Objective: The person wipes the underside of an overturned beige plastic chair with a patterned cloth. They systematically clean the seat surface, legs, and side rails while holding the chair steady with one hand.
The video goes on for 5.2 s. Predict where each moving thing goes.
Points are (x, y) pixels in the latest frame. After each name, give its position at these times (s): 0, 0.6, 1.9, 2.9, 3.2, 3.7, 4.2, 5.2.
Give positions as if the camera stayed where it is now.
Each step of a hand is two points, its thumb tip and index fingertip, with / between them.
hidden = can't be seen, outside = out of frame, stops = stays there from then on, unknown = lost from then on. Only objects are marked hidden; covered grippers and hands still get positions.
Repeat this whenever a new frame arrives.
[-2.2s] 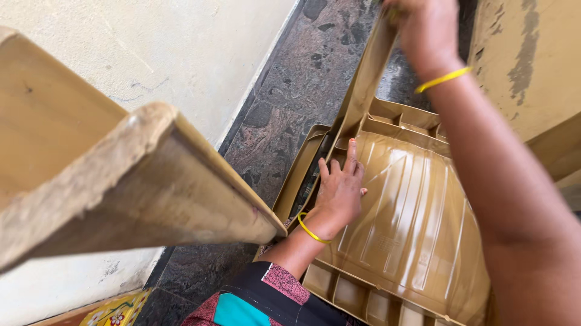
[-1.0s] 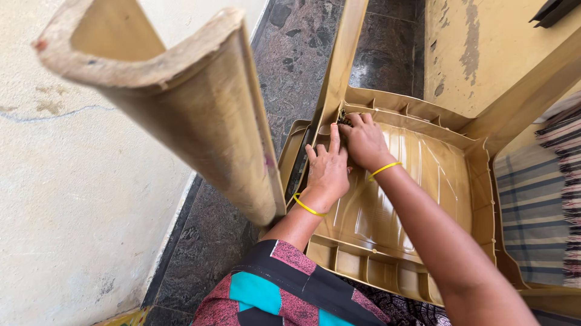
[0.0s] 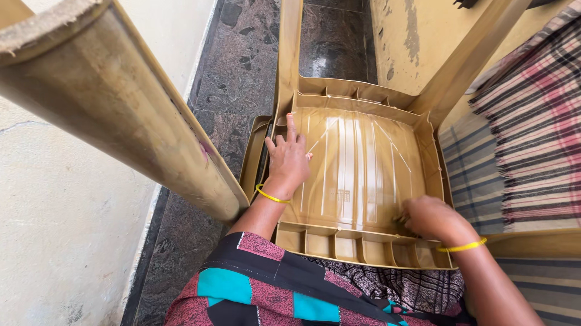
beige plastic chair: (356, 172) (356, 174) (354, 168) (356, 170) (356, 172) (351, 168) (359, 165) (403, 176)
yellow and black patterned cloth: (404, 218) (393, 144) (338, 206) (411, 196) (397, 189) (402, 162) (419, 213) (433, 147)
left hand: (309, 158)/(298, 142) (301, 132)/(282, 115) (301, 128)/(287, 116) (304, 130)/(288, 116) (303, 130)/(287, 115) (303, 127)/(289, 110) (317, 134)/(310, 104) (422, 151)/(437, 141)
right hand: (412, 221)/(410, 214) (386, 161)/(393, 141) (338, 208)/(339, 203) (433, 191)/(428, 188) (387, 195)/(403, 184) (418, 184)/(402, 169) (425, 212)/(419, 203) (485, 162)/(498, 153)

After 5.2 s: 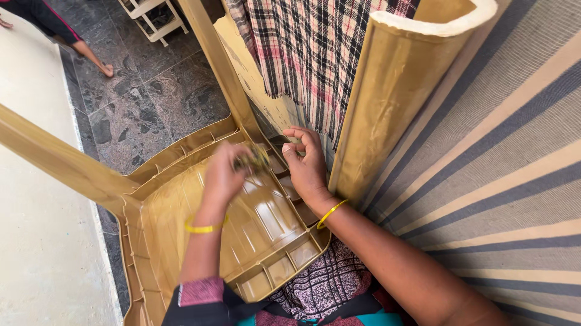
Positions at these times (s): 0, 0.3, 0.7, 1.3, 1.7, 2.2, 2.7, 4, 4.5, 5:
yellow and black patterned cloth: (251, 161) (267, 131) (270, 138) (274, 148) (274, 151) (274, 155) hidden (255, 146) (296, 226) (293, 224)
left hand: (247, 170)/(247, 156) (262, 131)/(262, 131) (269, 137)/(268, 130) (271, 151)/(275, 144) (293, 158)/(287, 156) (275, 157)/(274, 144) (308, 193)/(308, 184) (254, 157)/(256, 151) (284, 233)/(298, 225) (296, 235)/(294, 224)
right hand: (286, 148)/(286, 135) (284, 147)/(283, 133) (285, 151)/(282, 139) (289, 146)/(286, 137) (287, 148)/(283, 138) (290, 149)/(286, 140) (291, 148)/(287, 139) (285, 149)/(281, 142) (286, 153)/(280, 145) (286, 155)/(281, 149)

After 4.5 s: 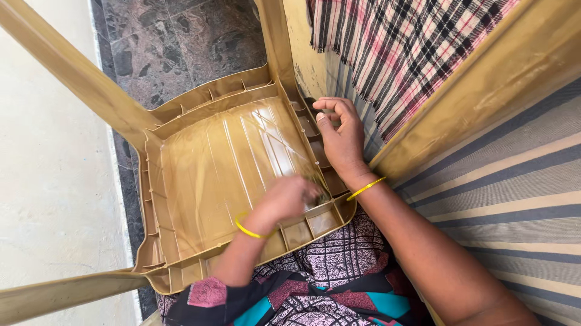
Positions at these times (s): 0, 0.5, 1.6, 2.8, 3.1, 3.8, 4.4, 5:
beige plastic chair: (231, 177) (235, 179) (243, 169) (238, 176) (238, 176) (245, 174) stops
yellow and black patterned cloth: (315, 195) (313, 193) (254, 115) (231, 217) (210, 219) (257, 141) (274, 124) (280, 205)
left hand: (302, 200)/(317, 194) (315, 204)/(314, 192) (268, 133)/(263, 112) (225, 230)/(237, 223) (205, 217)/(206, 217) (241, 139)/(245, 126) (269, 133)/(269, 126) (269, 210)/(273, 207)
right hand: (321, 115)/(317, 106) (320, 118)/(316, 111) (311, 122)/(308, 116) (308, 128)/(305, 125) (305, 131)/(303, 126) (302, 133)/(301, 131) stops

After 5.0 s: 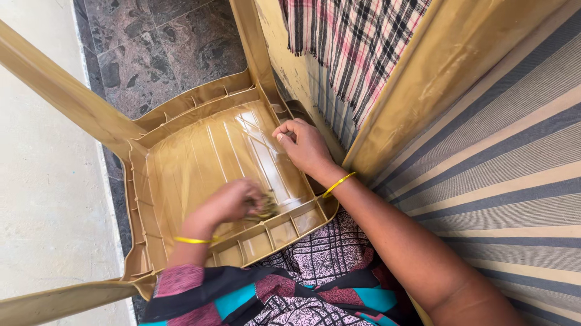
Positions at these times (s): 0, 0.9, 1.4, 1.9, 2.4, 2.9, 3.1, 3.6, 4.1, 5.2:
beige plastic chair: (225, 177) (227, 171) (221, 174) (221, 174) (221, 174) (214, 167) (216, 170) (221, 167) (225, 171) (218, 175)
yellow and black patterned cloth: (263, 206) (258, 152) (268, 142) (271, 130) (267, 136) (271, 57) (266, 45) (248, 4) outside (280, 92)
left hand: (252, 211)/(256, 208) (245, 158)/(240, 146) (259, 141)/(255, 130) (244, 134)/(244, 116) (255, 143)/(268, 143) (267, 150)/(252, 115) (266, 152)/(250, 119) (267, 153)/(256, 126) (269, 157)/(258, 130) (269, 156)/(259, 130)
right hand: (278, 137)/(278, 135) (276, 129)/(275, 129) (280, 126)/(265, 128) (279, 144)/(275, 101) (268, 141)/(277, 108) (271, 63)/(289, 49) (263, 58)/(272, 40) unknown

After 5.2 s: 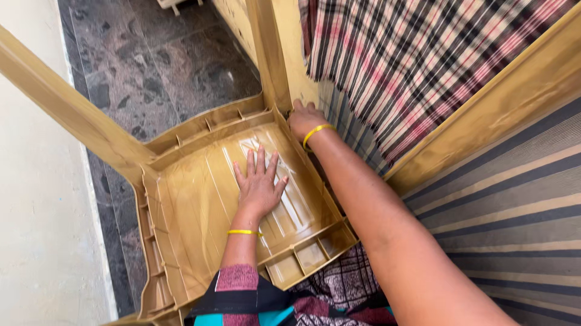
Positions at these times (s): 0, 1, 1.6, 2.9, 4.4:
beige plastic chair: (238, 199) (241, 198) (238, 196) (238, 200) (249, 193)
yellow and black patterned cloth: (294, 113) hidden (441, 169) (371, 196) (274, 126)
left hand: (286, 178)/(275, 151) (286, 175)/(275, 149) (282, 174)/(272, 148) (281, 175)/(270, 149) (287, 136)/(283, 122)
right hand: (298, 128)/(293, 124) (331, 174)/(332, 169) (439, 203)/(441, 189) (383, 211)/(376, 199) (307, 168)/(317, 154)

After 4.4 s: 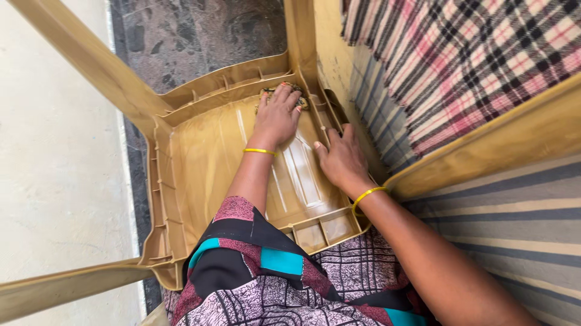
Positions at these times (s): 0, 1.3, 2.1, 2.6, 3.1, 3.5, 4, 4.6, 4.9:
yellow and black patterned cloth: (286, 96) hidden (243, 219) (281, 178) (300, 129) (211, 151) (326, 192) (271, 121) (265, 116)
left hand: (299, 108)/(297, 91) (343, 205)/(331, 206) (238, 218)/(236, 215) (283, 200)/(293, 183) (306, 153)/(309, 129) (212, 164)/(207, 148) (310, 192)/(309, 178) (168, 175)/(149, 159) (178, 175)/(157, 167)
right hand: (316, 145)/(329, 131) (324, 127)/(330, 121) (320, 130)/(328, 127) (320, 132)/(330, 130) (320, 133)/(329, 129) (321, 134)/(330, 129) (322, 135)/(331, 128) (299, 140)/(298, 117) (263, 125)/(272, 99)

